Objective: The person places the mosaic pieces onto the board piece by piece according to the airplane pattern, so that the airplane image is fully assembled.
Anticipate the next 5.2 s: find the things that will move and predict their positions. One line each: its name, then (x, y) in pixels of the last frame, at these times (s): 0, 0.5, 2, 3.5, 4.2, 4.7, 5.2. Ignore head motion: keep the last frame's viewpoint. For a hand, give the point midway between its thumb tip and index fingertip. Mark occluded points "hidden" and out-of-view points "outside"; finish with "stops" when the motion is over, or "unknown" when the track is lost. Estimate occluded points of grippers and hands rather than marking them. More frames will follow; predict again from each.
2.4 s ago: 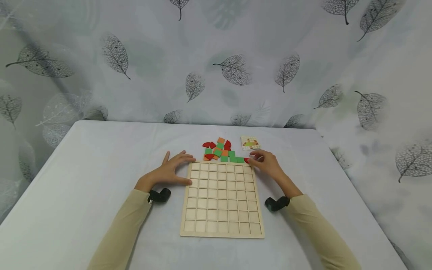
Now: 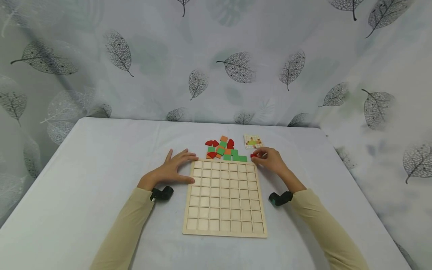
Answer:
red quarter-circle mosaic piece: (254, 156) (254, 156) (257, 166) (253, 184) stops
right hand: (255, 157) (255, 157) (258, 168) (255, 186) stops

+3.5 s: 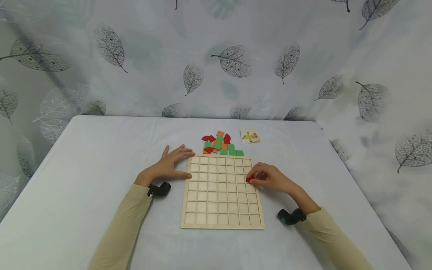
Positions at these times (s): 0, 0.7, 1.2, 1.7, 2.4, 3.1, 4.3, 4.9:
right hand: (251, 180) (251, 179) (250, 180) (251, 179) (251, 174) (251, 177) (247, 173) (239, 167)

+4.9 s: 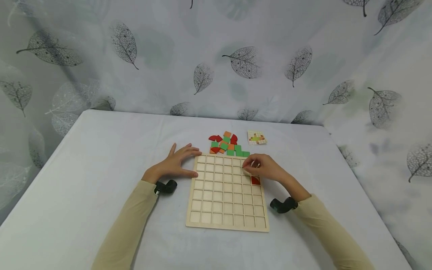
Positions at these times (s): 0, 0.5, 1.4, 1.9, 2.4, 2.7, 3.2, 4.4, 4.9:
right hand: (246, 168) (239, 161) (235, 150) (232, 149) (233, 148) (232, 149) (232, 149) (236, 149) (238, 152)

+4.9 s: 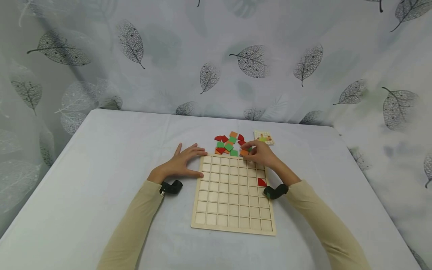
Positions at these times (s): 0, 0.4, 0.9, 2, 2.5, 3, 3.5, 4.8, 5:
orange square mosaic piece: (244, 152) (248, 156) (251, 160) (256, 167) (258, 171) (260, 175) (262, 182) (263, 191) (263, 190)
right hand: (244, 153) (248, 156) (251, 160) (257, 167) (258, 171) (260, 177) (263, 183) (264, 192) (264, 191)

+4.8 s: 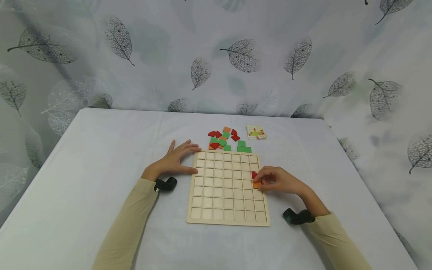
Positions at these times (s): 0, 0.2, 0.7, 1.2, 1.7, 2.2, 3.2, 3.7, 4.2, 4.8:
right hand: (258, 185) (257, 185) (256, 183) (253, 175) (250, 165) (246, 156) (242, 141) (238, 141) stops

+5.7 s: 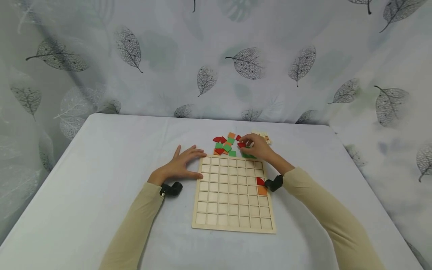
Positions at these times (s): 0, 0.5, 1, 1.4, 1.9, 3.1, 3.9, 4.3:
red quarter-circle mosaic piece: (242, 145) (246, 150) (248, 156) (250, 160) (253, 162) (258, 174) (261, 185) (262, 190)
right hand: (242, 146) (244, 151) (246, 158) (249, 162) (252, 164) (258, 176) (262, 188) (263, 193)

